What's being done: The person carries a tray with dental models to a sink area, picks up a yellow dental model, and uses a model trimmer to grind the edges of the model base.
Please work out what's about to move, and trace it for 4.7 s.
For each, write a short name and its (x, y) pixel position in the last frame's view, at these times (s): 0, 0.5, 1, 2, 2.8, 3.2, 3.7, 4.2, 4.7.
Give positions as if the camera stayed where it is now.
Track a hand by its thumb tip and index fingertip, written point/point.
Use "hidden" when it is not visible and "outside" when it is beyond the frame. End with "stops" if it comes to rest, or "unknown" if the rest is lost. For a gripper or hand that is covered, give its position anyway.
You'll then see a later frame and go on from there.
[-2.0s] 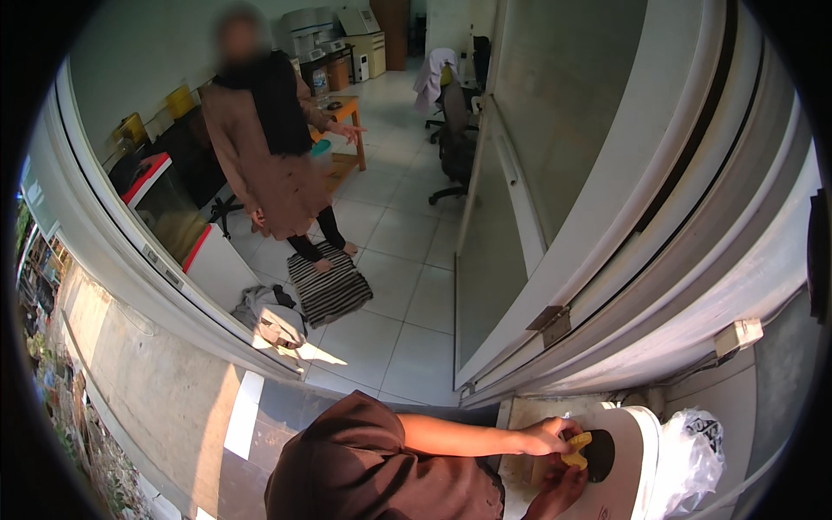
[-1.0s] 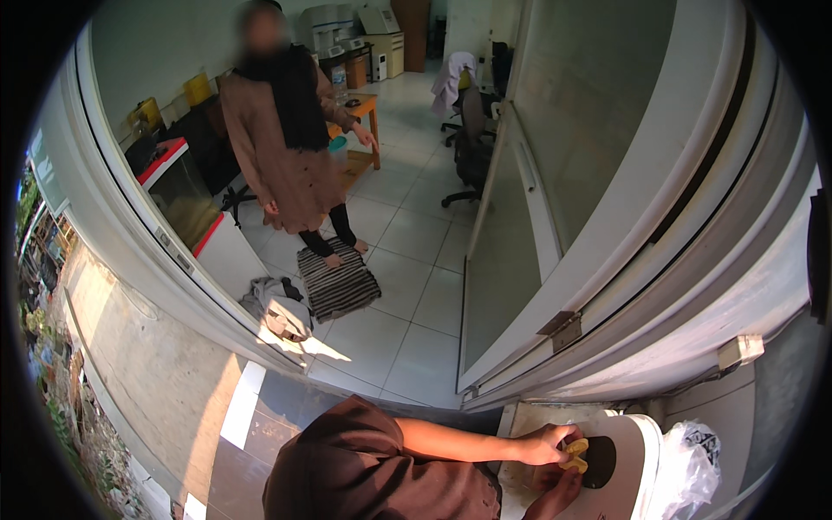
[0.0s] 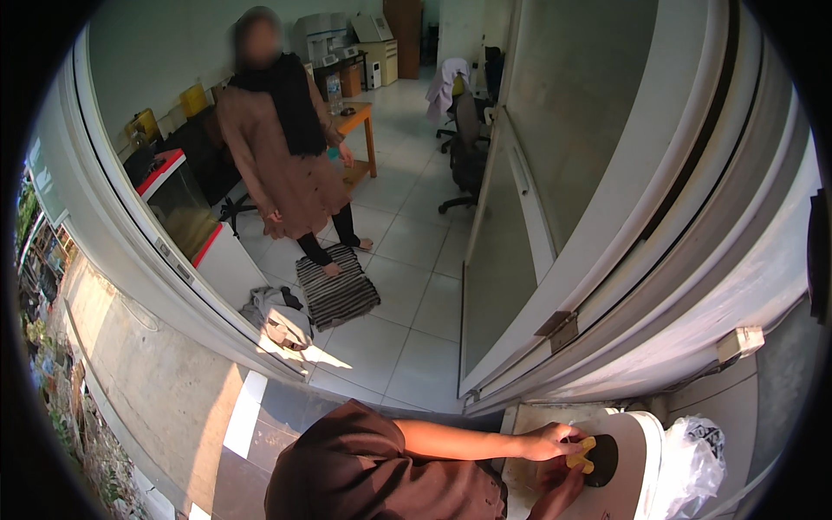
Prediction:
right hand: (579, 465)/(572, 459) (584, 463)/(568, 461) (587, 470)/(600, 456) (664, 350)/(701, 289) (570, 370)/(577, 352) (537, 438)/(540, 434) stops

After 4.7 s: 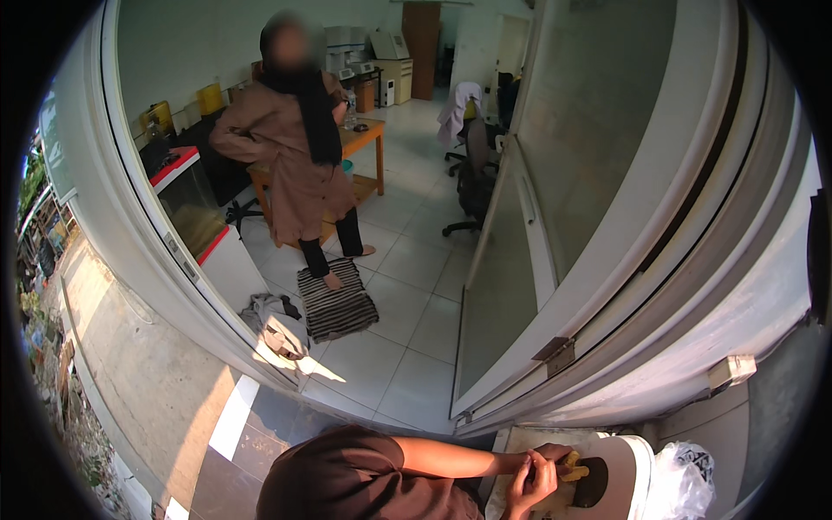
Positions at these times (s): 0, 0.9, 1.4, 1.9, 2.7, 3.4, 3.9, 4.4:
yellow dental model: (572, 467) (572, 467) (570, 468) (569, 467) (568, 477) (563, 481) stops
left hand: (572, 472)/(566, 463) (571, 474)/(564, 463) (568, 473)/(564, 461) (566, 467)/(568, 457) (573, 476)/(584, 463) (665, 452)/(748, 367) (693, 463)/(784, 389) (695, 459)/(776, 359)
right hand: (530, 461)/(531, 455) (525, 463)/(530, 455) (529, 465)/(529, 463) (542, 493)/(541, 489) (570, 489)/(566, 481) (568, 485)/(561, 485) stops

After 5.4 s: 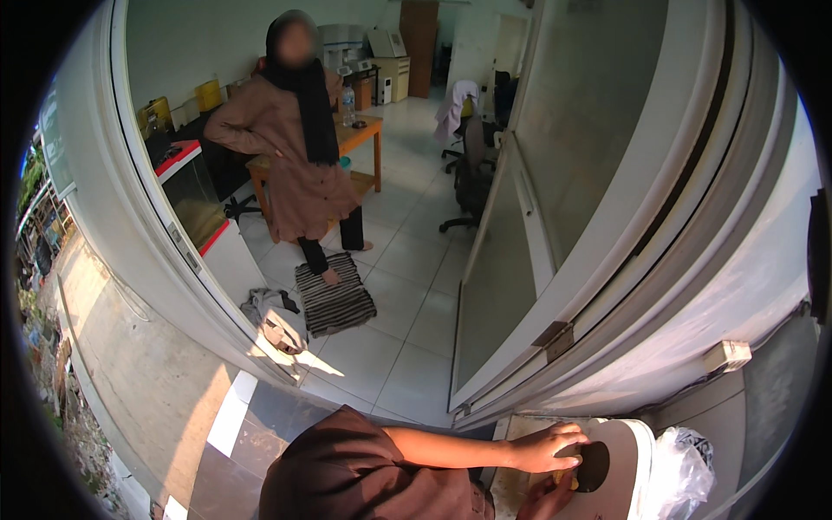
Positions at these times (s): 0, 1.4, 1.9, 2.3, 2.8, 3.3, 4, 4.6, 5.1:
yellow dental model: (567, 476) (565, 470) (571, 469) (566, 466) (563, 466) (557, 468) (559, 472) (550, 488) (555, 490)
left hand: (575, 461)/(588, 442) (577, 454)/(571, 452) (577, 466)/(571, 461) (572, 462)/(565, 464) (565, 470)/(558, 469) (560, 469)/(551, 470) (564, 463)/(565, 464) (557, 476)/(560, 474) (557, 480)/(560, 478)
right hand: (572, 471)/(566, 474) (573, 472)/(563, 471) (579, 470)/(564, 465) (581, 478)/(564, 468) (570, 480)/(555, 470) (563, 480)/(550, 472) (562, 485)/(555, 478) (535, 490)/(537, 490) (547, 483)/(547, 484)

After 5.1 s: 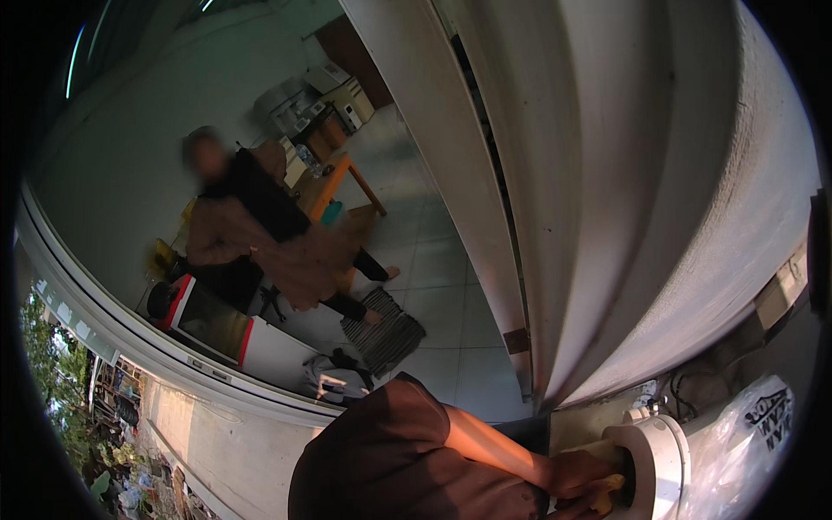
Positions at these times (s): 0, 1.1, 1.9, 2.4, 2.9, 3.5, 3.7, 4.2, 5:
yellow dental model: (606, 491) (604, 477) stops
left hand: (599, 487)/(610, 477) (603, 462)/(610, 460) (613, 457)/(606, 465) (615, 458)/(612, 466) (615, 458)/(607, 467) (609, 460)/(601, 467) stops
right hand: (596, 485)/(605, 480) (595, 484)/(599, 476) (614, 480)/(603, 475) stops

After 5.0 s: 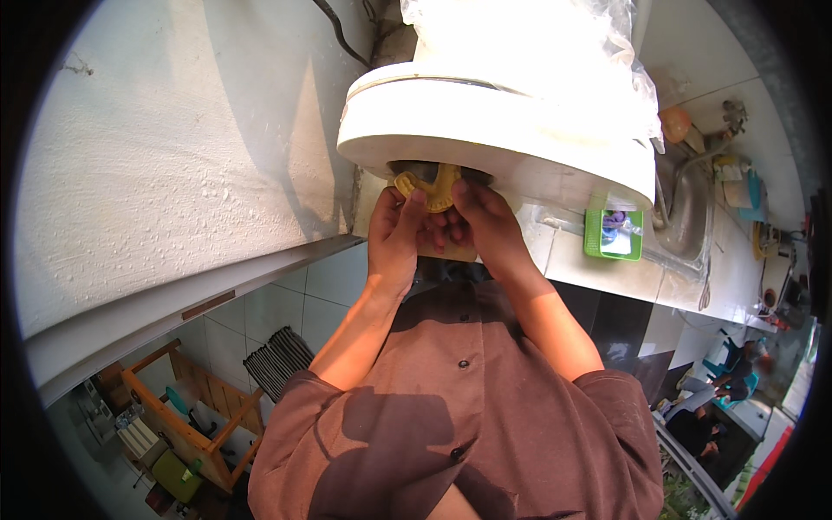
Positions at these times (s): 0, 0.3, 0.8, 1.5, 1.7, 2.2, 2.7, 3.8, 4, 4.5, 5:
yellow dental model: (430, 191) (431, 192) (433, 197) (429, 203) (428, 199) (431, 182) (437, 195) (469, 212) (478, 218) (516, 244) (564, 252)
left hand: (415, 190)/(425, 197) (416, 194)/(432, 193) (412, 209)/(432, 203) (412, 214)/(414, 198) (408, 198)/(413, 188) (407, 178)/(421, 182) (416, 200)/(424, 180) (455, 249)/(454, 189) (459, 251)/(462, 196) (491, 255)/(500, 219) (554, 267)/(555, 232)
right hand: (456, 180)/(447, 207) (454, 185)/(444, 198) (437, 218)/(441, 188) (439, 216)/(436, 196) (440, 210)/(434, 199) (444, 188)/(436, 187) (447, 207)/(440, 195) (492, 228)/(494, 205) (497, 240)/(503, 218) (516, 280)/(531, 231) (558, 262)/(568, 229)

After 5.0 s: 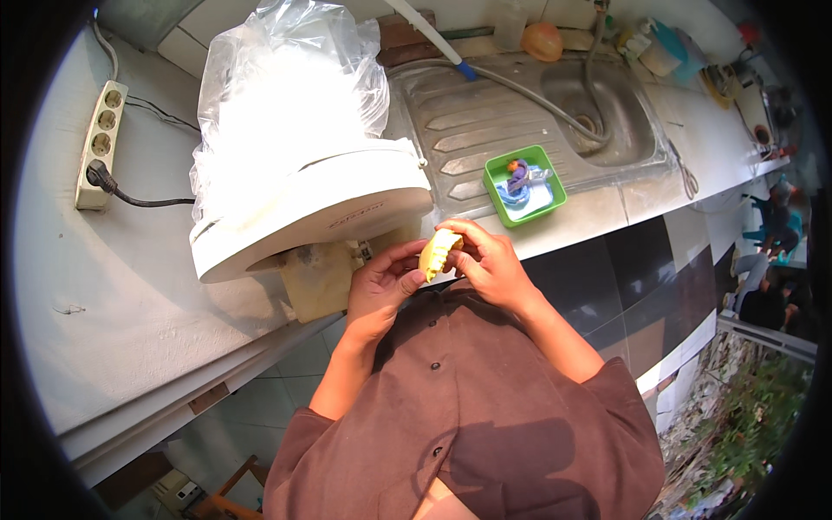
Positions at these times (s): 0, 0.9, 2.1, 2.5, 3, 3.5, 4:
yellow dental model: (439, 252) (333, 279) (311, 258) (310, 253) stops
left hand: (422, 275)/(419, 241) (334, 295)/(308, 286) (313, 275)/(296, 270) (306, 267)/(297, 267) (302, 262)/(296, 263) stops
right hand: (445, 262)/(440, 227) (356, 269)/(353, 263) (335, 261)/(333, 258) (332, 257)/(331, 255) (329, 252)/(329, 251) stops

